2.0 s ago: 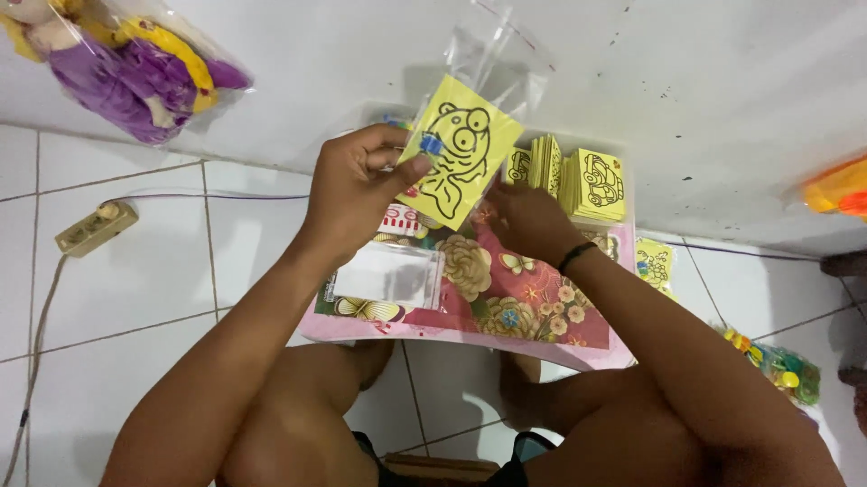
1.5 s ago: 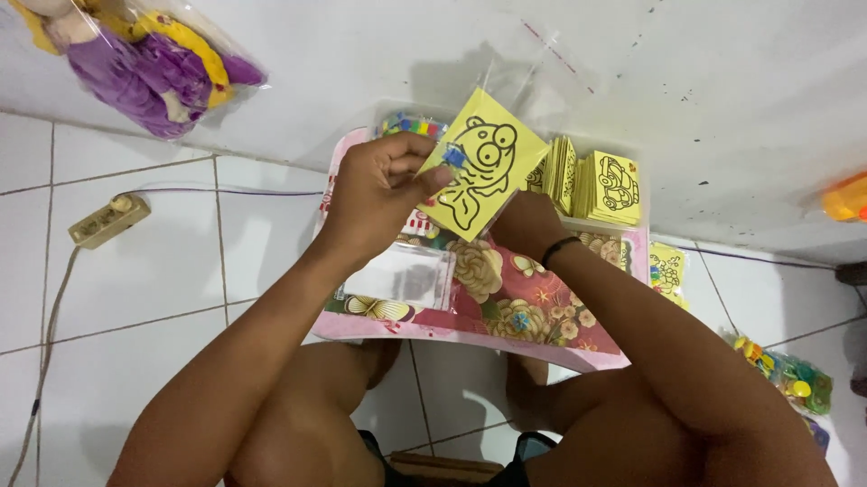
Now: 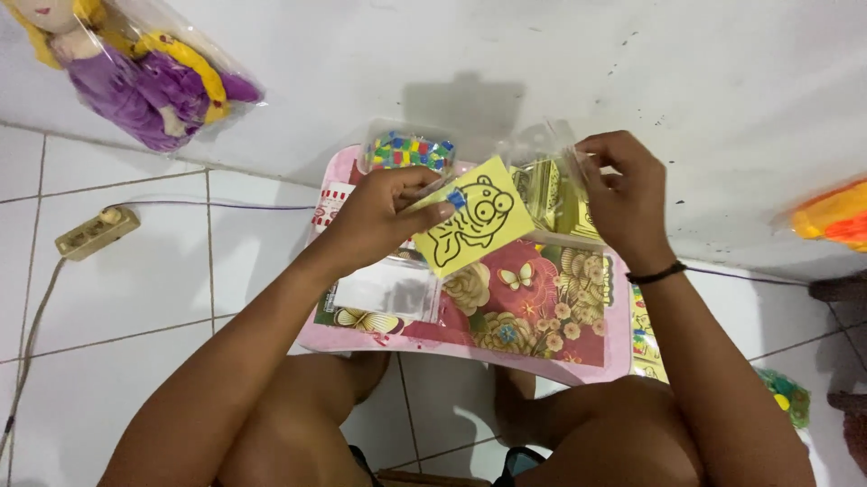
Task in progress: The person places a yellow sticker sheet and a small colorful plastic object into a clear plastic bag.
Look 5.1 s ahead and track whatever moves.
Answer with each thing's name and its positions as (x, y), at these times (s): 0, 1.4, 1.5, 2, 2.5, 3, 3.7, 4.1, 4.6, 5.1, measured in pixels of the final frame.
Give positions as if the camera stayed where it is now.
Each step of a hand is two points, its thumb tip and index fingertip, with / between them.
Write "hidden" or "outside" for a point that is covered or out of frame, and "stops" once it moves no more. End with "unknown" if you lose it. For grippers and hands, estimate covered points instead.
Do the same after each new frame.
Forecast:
clear bag with yellow fish sticker sheet and colorful pieces: (474, 214) (495, 241) (494, 242) (494, 244) (492, 225) (507, 222) (495, 213) (492, 215) (501, 220) (496, 225)
left hand: (442, 210)/(455, 200) (464, 230)/(475, 220) (466, 231)/(477, 222) (469, 234)/(476, 224) (458, 220)/(464, 208) (477, 241)/(473, 223) (454, 181)/(463, 176) (448, 178)/(461, 179) (464, 199)/(452, 148) (458, 196)/(461, 175)
right hand: (584, 159)/(579, 151) (541, 226)/(536, 213) (538, 229)/(530, 219) (581, 165)/(512, 220) (637, 160)/(534, 183) (596, 159)/(584, 137) (536, 212)/(526, 210) (536, 204)/(526, 200) (555, 189)/(546, 193) (555, 196)/(595, 145)

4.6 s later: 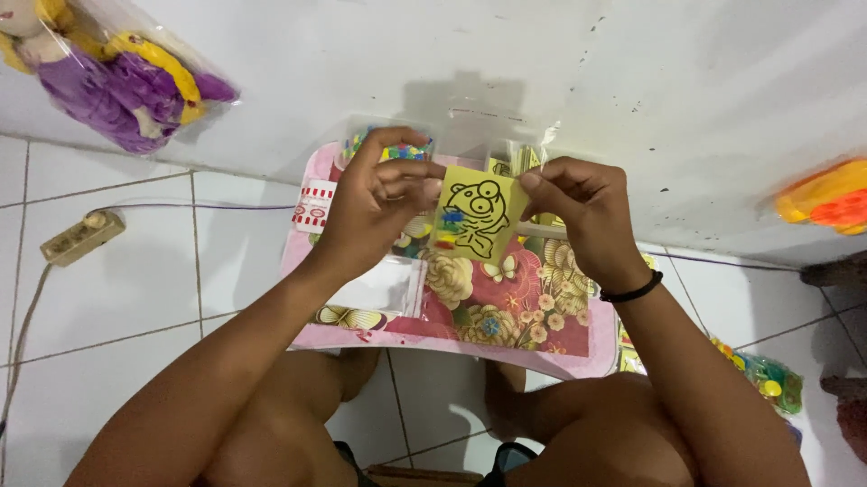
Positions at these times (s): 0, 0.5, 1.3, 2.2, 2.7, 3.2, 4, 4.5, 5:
clear bag with yellow fish sticker sheet and colorful pieces: (475, 210) (470, 215) (479, 220) (468, 221) (482, 199) (481, 196) (571, 173) (694, 252) (619, 350)
left hand: (435, 189)/(423, 139) (430, 186)/(432, 165) (435, 191)/(445, 178) (431, 191)/(430, 158) (437, 194)/(430, 151) (433, 192)/(444, 180) (489, 212)/(496, 173) (565, 274)/(595, 243) (654, 303)/(676, 283)
right hand: (529, 177)/(520, 181) (529, 184)/(565, 131) (507, 197)/(504, 193) (502, 205)/(504, 190) (517, 188)/(520, 176) (523, 186)/(516, 191) (612, 191)/(605, 182) (728, 269)/(727, 275) (641, 350)/(638, 347)

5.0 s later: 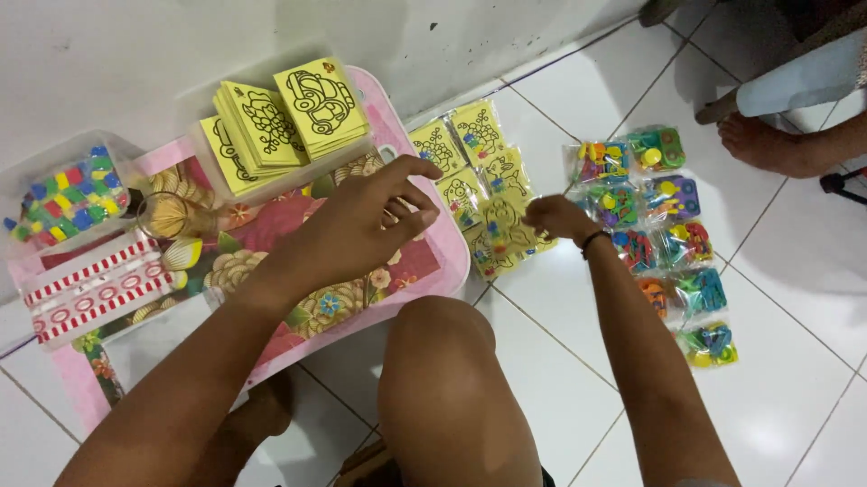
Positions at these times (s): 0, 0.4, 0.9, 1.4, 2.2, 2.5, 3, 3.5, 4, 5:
clear bag with yellow fish sticker sheet and colorful pieces: (509, 230) (500, 253) (499, 249) (502, 247) hidden hidden hidden hidden hidden hidden
yellow flower sticker sheet: (267, 124) (267, 124) (267, 124) (267, 124) (267, 124) (267, 124) (267, 124) (269, 97) (79, 167) (69, 211)
left hand: (421, 217)/(439, 178) (417, 220)/(433, 194) (410, 223)/(426, 197) (410, 221)/(422, 194) (253, 324)/(267, 294) (253, 319)/(266, 289) (236, 312)/(247, 283) (202, 275)/(213, 250) (99, 203)/(110, 178) (77, 256)/(90, 270)
right hand: (527, 219)/(526, 217) (522, 243)/(524, 238) (501, 267)/(490, 240) (507, 259)/(495, 236) (299, 148)/(301, 142) (325, 151)/(342, 140) (334, 136)/(350, 131) (310, 106)/(321, 110) (133, 252)/(153, 236) (282, 285)/(286, 288)

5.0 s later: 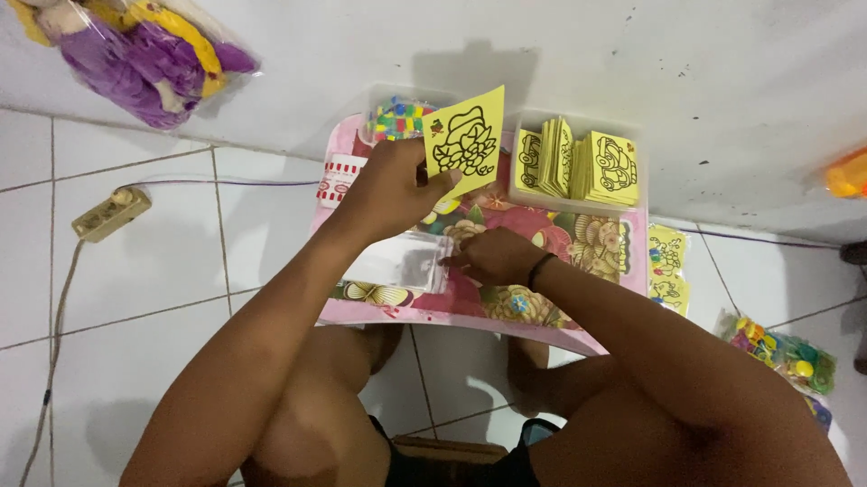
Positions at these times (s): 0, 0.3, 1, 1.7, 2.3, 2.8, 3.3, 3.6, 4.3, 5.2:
yellow flower sticker sheet: (465, 142) (470, 148) (473, 154) (475, 157) (475, 158) (477, 156) (472, 136) (458, 102) (534, 208) (555, 211)
clear plastic bag: (397, 261) (397, 261) (396, 263) (395, 267) (402, 267) (401, 261) (420, 251) (466, 204) (564, 161) (554, 169)
left hand: (446, 173)/(440, 185) (445, 178)/(444, 181) (448, 180)/(448, 177) (450, 180)/(449, 175) (450, 184)/(448, 173) (455, 181)/(451, 182) (458, 167)/(441, 186) (453, 142)/(449, 152) (515, 223)/(504, 224) (480, 200)/(502, 186)
right hand: (465, 266)/(457, 269) (454, 267)/(461, 268) (455, 263)/(457, 266) (449, 261)/(448, 265) (467, 279)/(452, 268) (456, 260)/(461, 255) (458, 224)/(459, 223) (493, 178)/(496, 177) (566, 131)/(564, 121) (565, 205)/(593, 216)

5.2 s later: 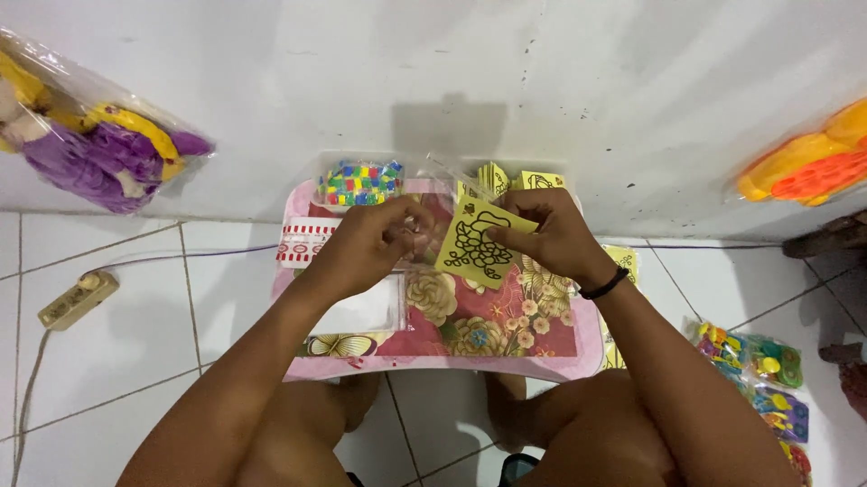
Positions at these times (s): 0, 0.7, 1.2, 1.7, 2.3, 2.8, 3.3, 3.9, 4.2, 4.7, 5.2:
yellow flower sticker sheet: (482, 241) (521, 217) (555, 151) (517, 168) (524, 171) (515, 179) (518, 178) (528, 170) (514, 185) (508, 204) (507, 209)
clear plastic bag: (440, 210) (444, 247) (441, 248) (450, 264) (438, 250) (439, 250) (435, 255) (447, 258) (447, 254) (437, 258) (438, 263)
left hand: (413, 240)/(429, 226) (439, 225)/(450, 233) (438, 240)/(442, 245) (436, 246)/(446, 250) (436, 221)/(451, 231) (435, 235)/(446, 241) (435, 230)/(428, 269) (425, 238)/(422, 267) (439, 240)/(449, 260) (431, 233)/(446, 242) (439, 239)/(452, 249)
right hand: (489, 235)/(514, 241) (532, 199)/(543, 212) (593, 149)/(599, 152) (557, 161)/(562, 158) (562, 166)/(574, 164) (549, 173)/(557, 169) (549, 178)/(560, 169) (560, 174)/(567, 157) (542, 183)/(547, 162) (536, 199)/(539, 182) (537, 203)/(535, 184)

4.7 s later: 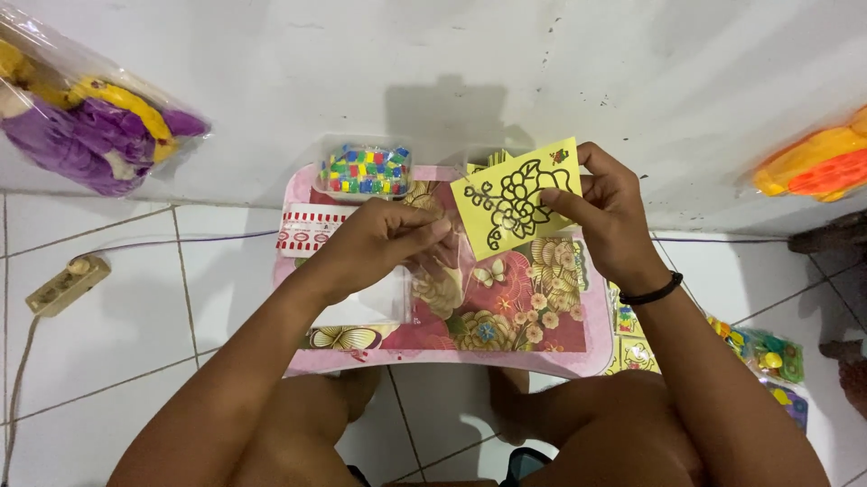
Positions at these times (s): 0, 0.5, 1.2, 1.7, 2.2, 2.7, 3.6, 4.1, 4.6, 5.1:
yellow flower sticker sheet: (519, 198) (519, 202) (500, 220) (471, 236) (456, 260) (464, 250) (436, 242) (370, 192) (324, 178) (298, 181)
clear plastic bag: (444, 253) (445, 258) (453, 267) (457, 260) (453, 264) (465, 247) (451, 223) (381, 166) (326, 150) (298, 154)
left hand: (439, 227)/(453, 236) (447, 233)/(460, 244) (454, 249)/(464, 254) (470, 226)/(448, 258) (460, 219)/(478, 213) (458, 220)/(464, 182) (420, 234)/(439, 202) (351, 199)/(354, 150) (302, 188)/(287, 137) (277, 192)/(261, 144)
right hand: (549, 192)/(552, 174) (550, 197)/(549, 177) (510, 212)/(521, 176) (520, 191)/(514, 190) (513, 200)/(484, 205) (491, 223)/(493, 214) (499, 203)/(509, 205) (488, 216)/(489, 209) (448, 214)/(442, 205) (380, 175)/(373, 169)

